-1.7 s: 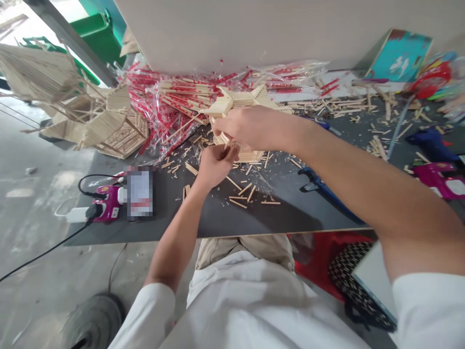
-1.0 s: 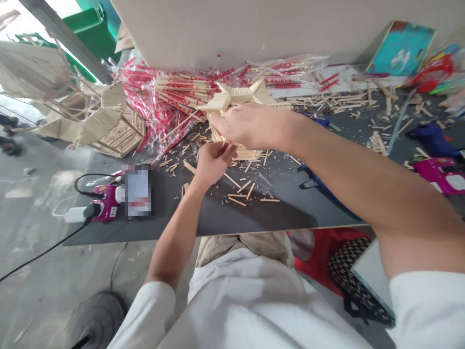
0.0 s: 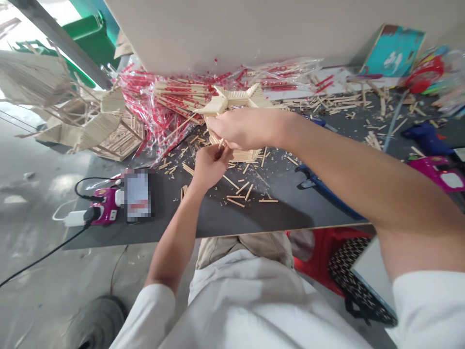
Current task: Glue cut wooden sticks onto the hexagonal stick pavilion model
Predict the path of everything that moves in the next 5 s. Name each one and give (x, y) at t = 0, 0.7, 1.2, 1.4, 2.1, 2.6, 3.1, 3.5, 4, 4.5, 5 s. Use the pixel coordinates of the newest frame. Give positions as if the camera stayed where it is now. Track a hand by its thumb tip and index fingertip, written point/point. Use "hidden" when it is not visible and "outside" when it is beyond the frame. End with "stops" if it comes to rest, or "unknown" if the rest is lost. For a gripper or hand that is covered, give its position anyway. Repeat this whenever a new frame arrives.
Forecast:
left hand: (236, 145)/(230, 161) (233, 144)/(230, 161) (231, 145)/(229, 161) (229, 145)/(229, 161) (230, 145)/(232, 162) (234, 143)/(234, 162) (224, 153)/(217, 156) (226, 153)/(224, 142) (227, 153)/(227, 142) (226, 148)/(225, 156) (231, 147)/(228, 153)
right hand: (226, 144)/(216, 133) (231, 144)/(219, 138) (225, 146)/(218, 136) (224, 143)/(221, 134) (274, 128)/(265, 131) (241, 148)/(238, 136) (233, 151)/(228, 137) (229, 149)/(225, 139) (233, 147)/(225, 141) (250, 137)/(245, 131) (248, 147)/(245, 140)

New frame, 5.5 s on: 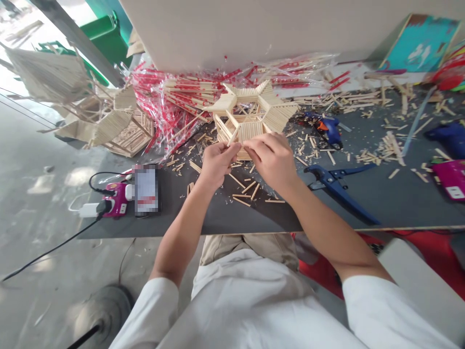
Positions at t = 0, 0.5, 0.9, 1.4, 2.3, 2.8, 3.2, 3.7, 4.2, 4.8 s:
left hand: (244, 141)/(235, 152) (246, 141)/(233, 154) (246, 137)/(234, 153) (246, 140)/(235, 154) (237, 150)/(236, 149) (237, 149)/(238, 153) (238, 147)/(237, 153) (238, 142)/(237, 144) (232, 130)/(235, 130) (232, 157)/(233, 157)

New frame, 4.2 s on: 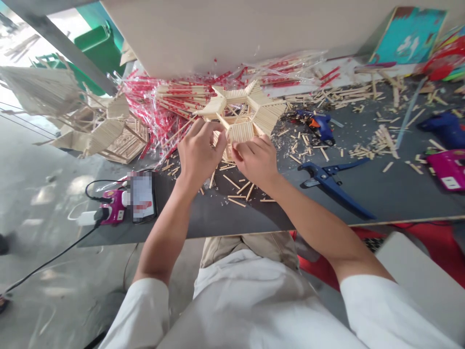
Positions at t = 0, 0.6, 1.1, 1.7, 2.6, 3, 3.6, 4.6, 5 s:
left hand: (220, 133)/(223, 133) (222, 160)/(224, 159) (223, 145)/(228, 150) (224, 146)/(228, 153) (207, 133)/(209, 135) (177, 185)/(174, 187) (227, 137)/(230, 135) (239, 134)/(238, 140) (232, 133)/(235, 122)

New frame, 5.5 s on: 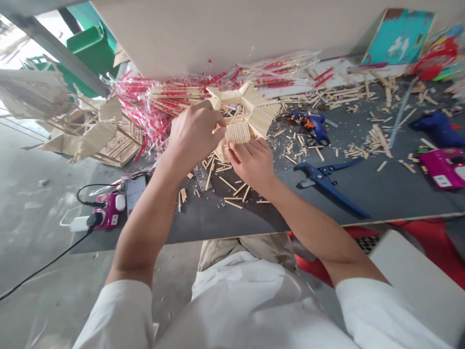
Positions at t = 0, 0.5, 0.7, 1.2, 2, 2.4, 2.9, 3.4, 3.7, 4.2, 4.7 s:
left hand: (220, 128)/(222, 129) (228, 135)/(231, 139) (226, 137)/(229, 144) (227, 128)/(227, 131) (213, 197)/(209, 201) (218, 188)/(216, 192) (227, 155)/(217, 147) (227, 152)/(217, 146) (223, 152)/(220, 153) (232, 237)/(231, 237) (227, 316)/(229, 323)
right hand: (230, 149)/(231, 149) (231, 149)/(235, 154) (231, 149)/(235, 154) (230, 149)/(232, 153) (229, 151)/(230, 150) (230, 151)/(229, 148) (236, 150)/(230, 146) (239, 150)/(232, 145) (234, 151)/(230, 145) (234, 151)/(230, 148) (236, 157)/(230, 144)

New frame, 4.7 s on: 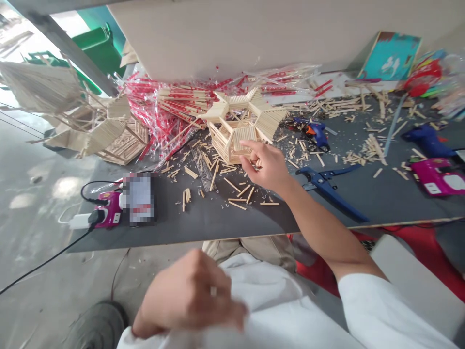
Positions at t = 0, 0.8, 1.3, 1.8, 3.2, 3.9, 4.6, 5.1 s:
blue hot glue gun with orange trigger: (316, 132) (316, 132) (316, 132) (316, 132) hidden (275, 88) (251, 106) (252, 105)
short cut wooden stick: hidden hidden (232, 184) (231, 181) (227, 170) stops
left hand: (237, 313)/(239, 320) (244, 179)/(243, 178) (245, 191)/(245, 188) (244, 185)/(243, 186) (235, 172)/(235, 168) (239, 173)/(233, 171) stops
right hand: (245, 159)/(241, 145) (243, 193)/(230, 178) (246, 197)/(240, 190) (302, 147)/(307, 148) unknown

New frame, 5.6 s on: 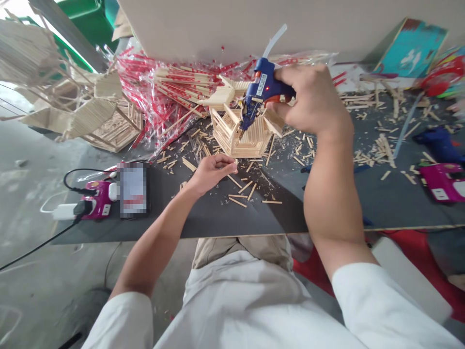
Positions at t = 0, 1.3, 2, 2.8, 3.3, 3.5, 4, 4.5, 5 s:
blue hot glue gun with orange trigger: (263, 89) (265, 82) (270, 79) (311, 108) (326, 118) stops
short cut wooden stick: (230, 164) (233, 167) (233, 166) (233, 168) (237, 170) (231, 167) (218, 153) (255, 111) (259, 123)
left hand: (239, 165)/(235, 166) (242, 167)/(237, 169) (241, 167)/(238, 169) (243, 168)/(239, 169) (245, 173)/(240, 171) (239, 170)/(231, 166) (224, 152)/(208, 155) (216, 144)/(213, 144) (232, 150)/(231, 145)
right hand: (272, 110)/(269, 96) (271, 102)/(268, 82) (272, 102)/(270, 79) unknown

